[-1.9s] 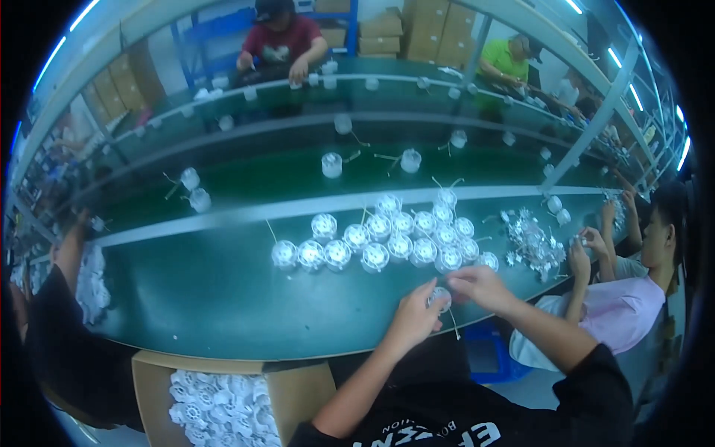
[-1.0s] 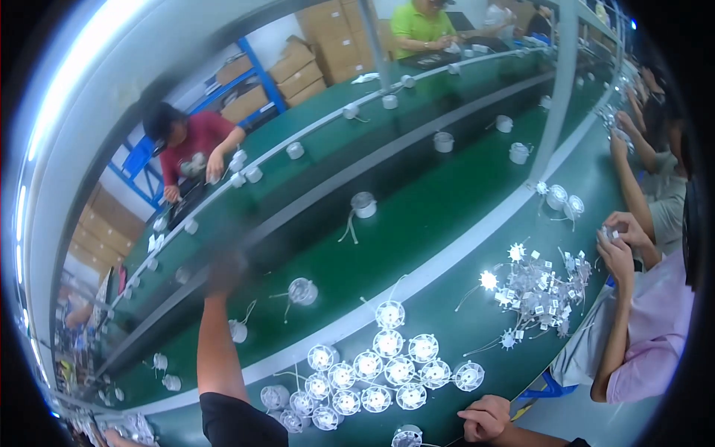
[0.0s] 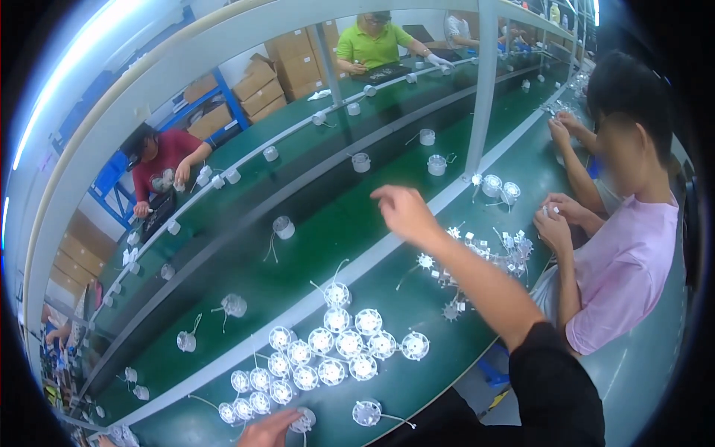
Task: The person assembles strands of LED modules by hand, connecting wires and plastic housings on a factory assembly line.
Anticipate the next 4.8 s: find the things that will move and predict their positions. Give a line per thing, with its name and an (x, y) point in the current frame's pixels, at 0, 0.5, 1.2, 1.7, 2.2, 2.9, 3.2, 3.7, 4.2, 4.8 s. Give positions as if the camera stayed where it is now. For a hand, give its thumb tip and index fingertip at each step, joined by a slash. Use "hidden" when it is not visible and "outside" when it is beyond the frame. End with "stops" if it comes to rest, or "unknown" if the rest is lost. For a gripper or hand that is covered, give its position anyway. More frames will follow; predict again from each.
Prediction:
round white plastic housing: (427, 136) (381, 168) (337, 201) (356, 294) (352, 297) (346, 302) stops
round white plastic housing: (361, 162) (361, 162) (353, 208) (388, 333) hidden hidden hidden hidden hidden hidden
star-shaped LED board with wires: hidden hidden hidden hidden hidden hidden hidden (449, 313) (381, 405) outside
left hand: (287, 430)/(300, 418) outside/(263, 437) outside/(285, 446) (311, 445)/(305, 427) outside/(301, 445) outside/(342, 432) outside/(354, 444) outside outside/(355, 424) outside
right hand: (390, 205)/(378, 198) (410, 153)/(415, 142) (343, 211)/(332, 195) (384, 297)/(357, 276) (315, 313)/(301, 292) (467, 357)/(456, 348) (446, 316)/(435, 307) (459, 299)/(453, 293) (421, 399)/(418, 394) outside

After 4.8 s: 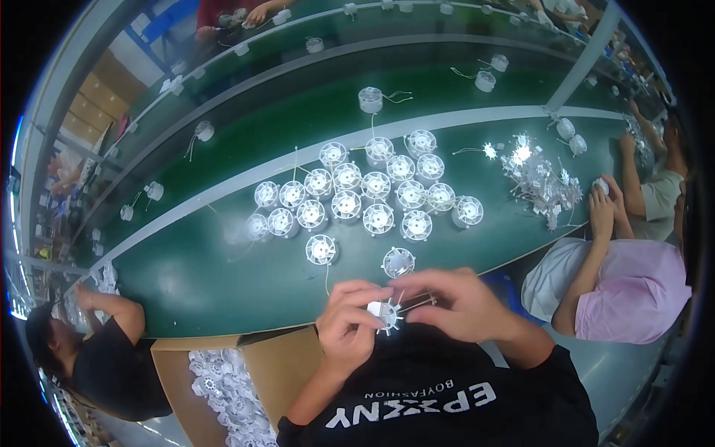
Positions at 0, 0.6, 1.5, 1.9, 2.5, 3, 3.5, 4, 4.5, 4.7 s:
round white plastic housing: (322, 249) (322, 249) (322, 249) (322, 249) (322, 249) (349, 271) (363, 305) (365, 304) (371, 305) (373, 310)
star-shaped LED board with wires: (387, 315) (377, 313) (378, 319) (378, 313) (395, 323) (387, 343) (396, 319) (391, 295) (375, 304) (375, 311)
left hand: (377, 308)/(371, 313) (365, 322)/(356, 297) (367, 323)/(361, 295) (373, 319)/(363, 298) (328, 299)/(325, 274) (353, 289)/(345, 254) (378, 328)/(368, 287) (390, 331)/(362, 282) (395, 333)/(365, 284) (396, 339)/(366, 290)
right hand: (416, 312)/(399, 302) (405, 305)/(392, 298) (403, 308)/(395, 308) (402, 311)/(396, 307) (411, 316)/(409, 316) (396, 326)/(391, 330) (400, 315)/(394, 314) (413, 297)/(408, 294) (403, 308)/(397, 305) (404, 312)/(398, 311)

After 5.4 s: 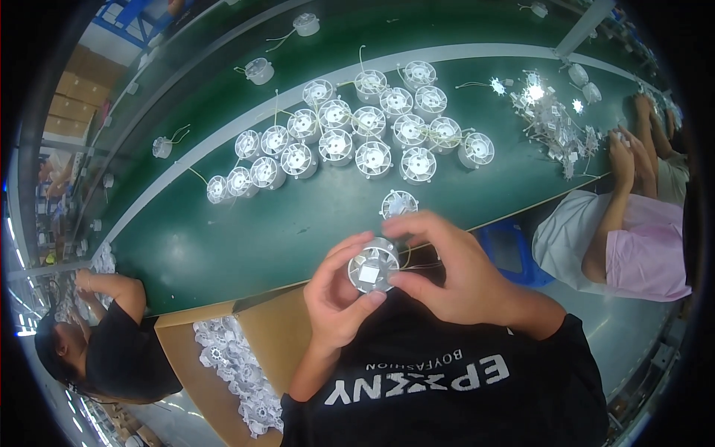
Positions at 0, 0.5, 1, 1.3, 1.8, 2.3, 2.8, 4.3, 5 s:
round white plastic housing: (373, 267) (374, 259) (374, 259) (375, 256) (357, 251) (277, 172) (212, 107) (110, 140) (110, 140)
star-shaped LED board with wires: (371, 273) (374, 262) (373, 262) (374, 261) (352, 253) (278, 179) (213, 105) (110, 138) (110, 138)
left hand: (386, 296)/(363, 250) (379, 294)/(365, 260) (370, 276)/(373, 232) (371, 273)/(372, 233) (349, 263)/(345, 227) (266, 182)/(255, 147) (206, 98)/(205, 97) (374, 269)/(374, 230) (371, 261)/(369, 237)
right hand: (406, 267)/(393, 242) (397, 278)/(376, 237) (400, 274)/(378, 237) (395, 274)/(375, 232) (406, 263)/(389, 244) (473, 217)/(470, 203) (488, 188)/(488, 176) (442, 218)/(429, 207) (409, 254)/(393, 243)

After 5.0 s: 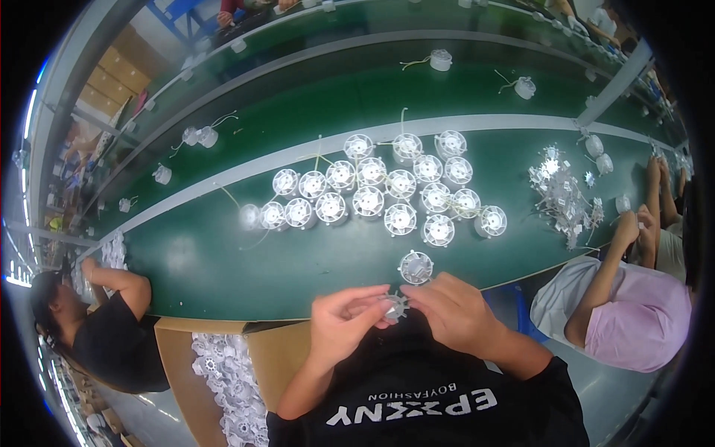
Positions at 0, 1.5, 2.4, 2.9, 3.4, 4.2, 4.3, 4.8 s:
round white plastic housing: (251, 217) (402, 301) (414, 296) (416, 290) (387, 285) (375, 285) (378, 284) (406, 298)
star-shaped LED board with wires: (393, 308) (465, 250) (487, 237) (457, 286) (469, 340) (454, 309) (474, 298) (406, 296)
left hand: (386, 309)/(387, 288) (393, 325)/(401, 270) (391, 317)/(397, 271) (412, 321)/(394, 269) (412, 319)/(386, 286) (396, 327)/(361, 281) (389, 324)/(357, 269) (415, 329)/(398, 270)
right hand: (420, 308)/(408, 297) (454, 265)/(439, 268) (474, 253)/(468, 250) (456, 287)/(446, 279) (460, 305)/(458, 311) (446, 308)/(444, 310) (462, 297)/(460, 296) (437, 301)/(432, 295)

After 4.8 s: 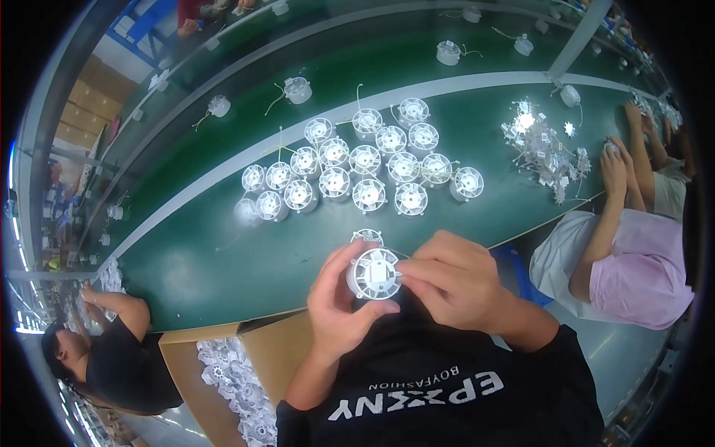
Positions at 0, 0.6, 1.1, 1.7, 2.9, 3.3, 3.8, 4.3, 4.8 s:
star-shaped LED board with wires: (379, 273) (378, 276) (381, 293) (385, 290) (377, 273) (377, 283) (382, 282) (385, 292) (384, 290)
left hand: (398, 307)/(368, 248) (394, 308)/(367, 252) (384, 316)/(370, 263) (386, 309)/(376, 263) (370, 279)/(369, 242) (371, 283)/(371, 256) (379, 286)/(379, 257) (380, 294)/(384, 264) (377, 296)/(381, 259)
right hand: (414, 274)/(405, 268) (416, 274)/(403, 269) (419, 287)/(409, 281) (421, 280)/(413, 277) (395, 277)/(380, 239) (394, 285)/(377, 247) (397, 285)/(380, 247) (402, 295)/(385, 255) (402, 293)/(387, 255)

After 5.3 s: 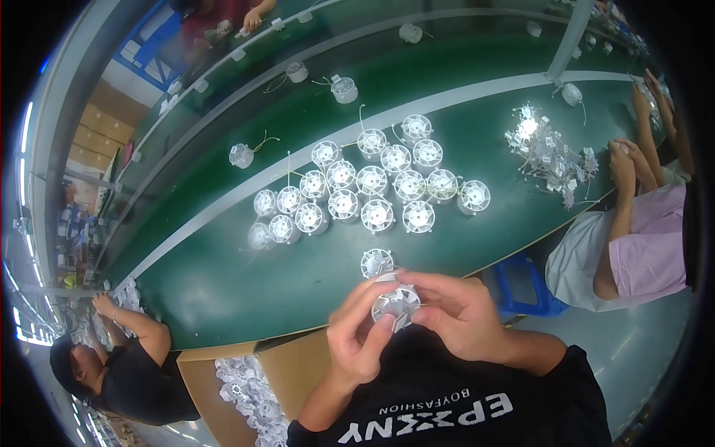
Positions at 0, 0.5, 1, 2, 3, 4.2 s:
round white plastic housing: (395, 306) (390, 301) (387, 310) (357, 313) (358, 291) (373, 290)
star-shaped LED board with wires: (397, 313) (391, 308) (389, 317) (360, 317) (358, 290) (381, 296)
left hand: (390, 325)/(395, 285) (388, 313)/(392, 280) (389, 314)/(396, 280) (354, 334)/(345, 302) (364, 307)/(353, 279) (380, 305)/(366, 279)
right hand: (414, 314)/(399, 277) (407, 314)/(392, 274) (401, 327)/(383, 283) (372, 327)/(357, 295) (372, 296)/(365, 283) (373, 298)/(385, 280)

